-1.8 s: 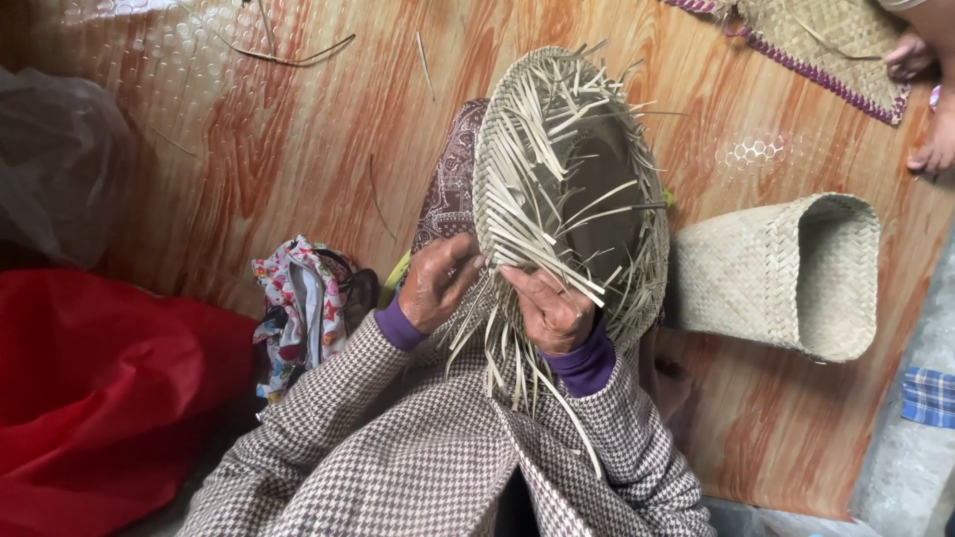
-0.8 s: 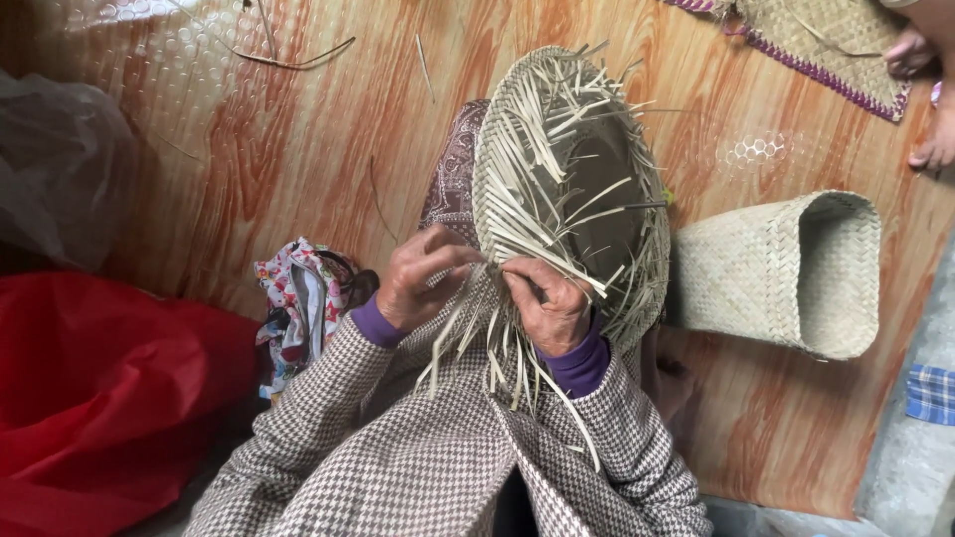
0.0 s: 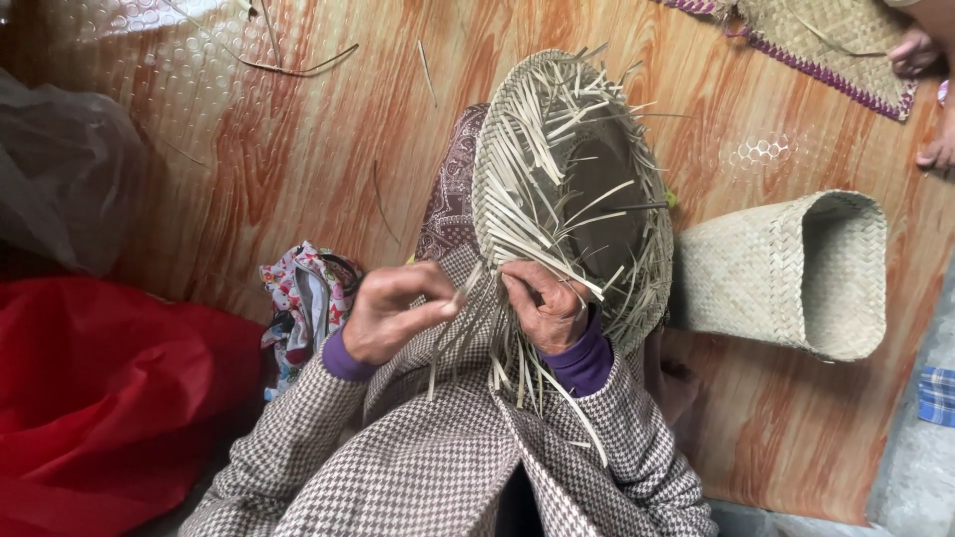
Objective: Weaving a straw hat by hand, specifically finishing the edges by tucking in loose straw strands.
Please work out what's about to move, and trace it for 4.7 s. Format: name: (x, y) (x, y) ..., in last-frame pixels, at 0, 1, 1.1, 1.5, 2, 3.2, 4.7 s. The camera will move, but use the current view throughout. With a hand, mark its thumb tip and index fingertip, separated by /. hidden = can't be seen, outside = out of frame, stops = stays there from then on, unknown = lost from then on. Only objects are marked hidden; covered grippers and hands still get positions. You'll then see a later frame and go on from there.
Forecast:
left hand: (455, 306)/(458, 304) (480, 266)/(478, 263) (480, 268)/(476, 263) (491, 263)/(486, 260) (486, 259)/(477, 250) (486, 238)/(471, 268) (495, 260)/(489, 277)
right hand: (503, 278)/(499, 276) (502, 278)/(499, 276) (502, 280)/(499, 277) (503, 279)/(501, 277) (518, 287)/(505, 280) (563, 311)/(528, 288) (662, 336)/(676, 309)

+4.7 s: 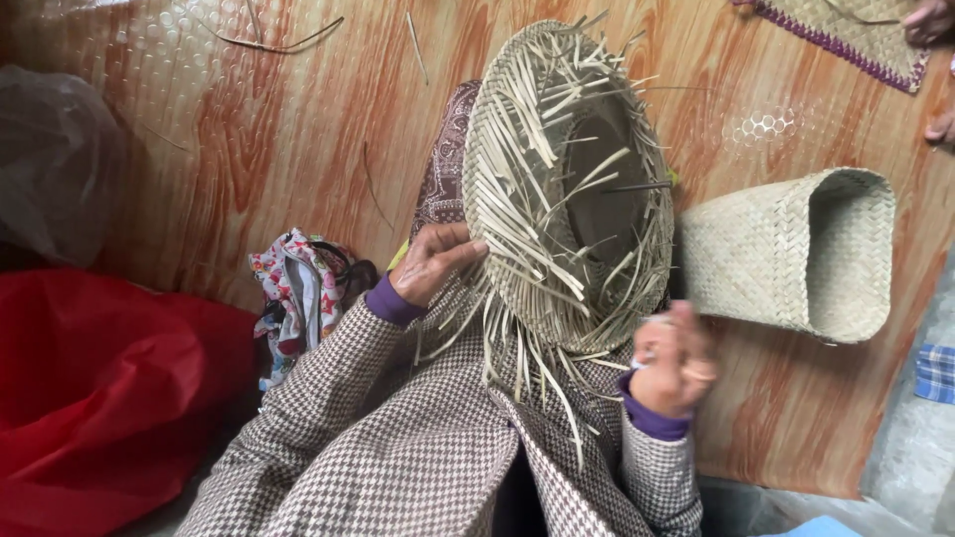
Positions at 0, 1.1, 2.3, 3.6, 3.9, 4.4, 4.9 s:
unfinished woven straw hat: (567, 185) (562, 183) (561, 182) (560, 183) (556, 205) (540, 269) (547, 252)
left hand: (491, 250)/(484, 268) (483, 238)/(479, 261) (503, 260)/(492, 272) (487, 247)/(475, 271) (487, 271)/(476, 285) (468, 329)/(469, 327) (477, 310)/(471, 317)
right hand: (662, 327)/(676, 300) (526, 288)/(502, 272) (524, 288)/(502, 262) (526, 286)/(498, 262) (524, 293)/(498, 277) (497, 340)/(484, 324) (498, 324)/(487, 319)

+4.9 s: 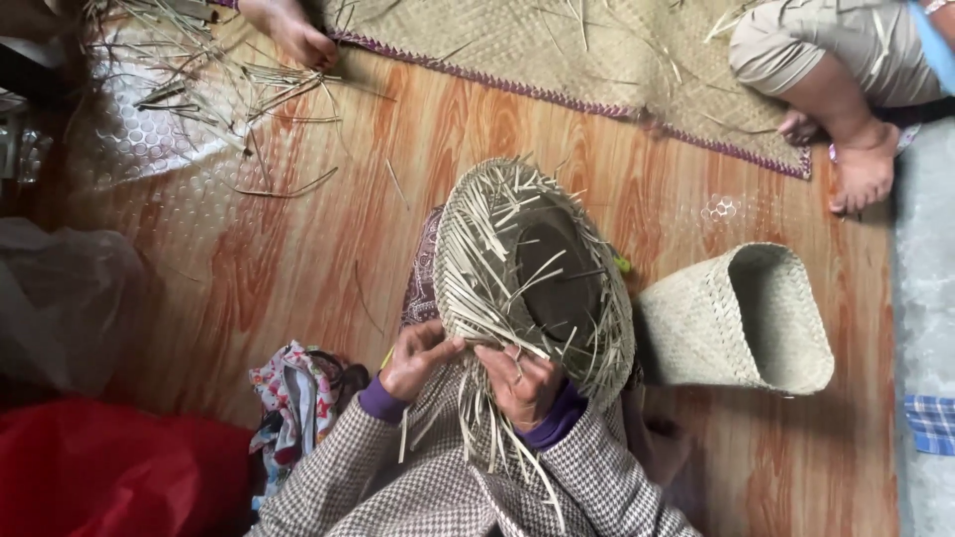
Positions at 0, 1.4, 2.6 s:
unfinished woven straw hat: (534, 285) (555, 247) (552, 243)
left hand: (468, 342)/(463, 348) (467, 299)/(460, 322) (468, 313)/(466, 317)
right hand: (489, 355)/(478, 351) (504, 332)/(487, 327) (504, 324)/(497, 317)

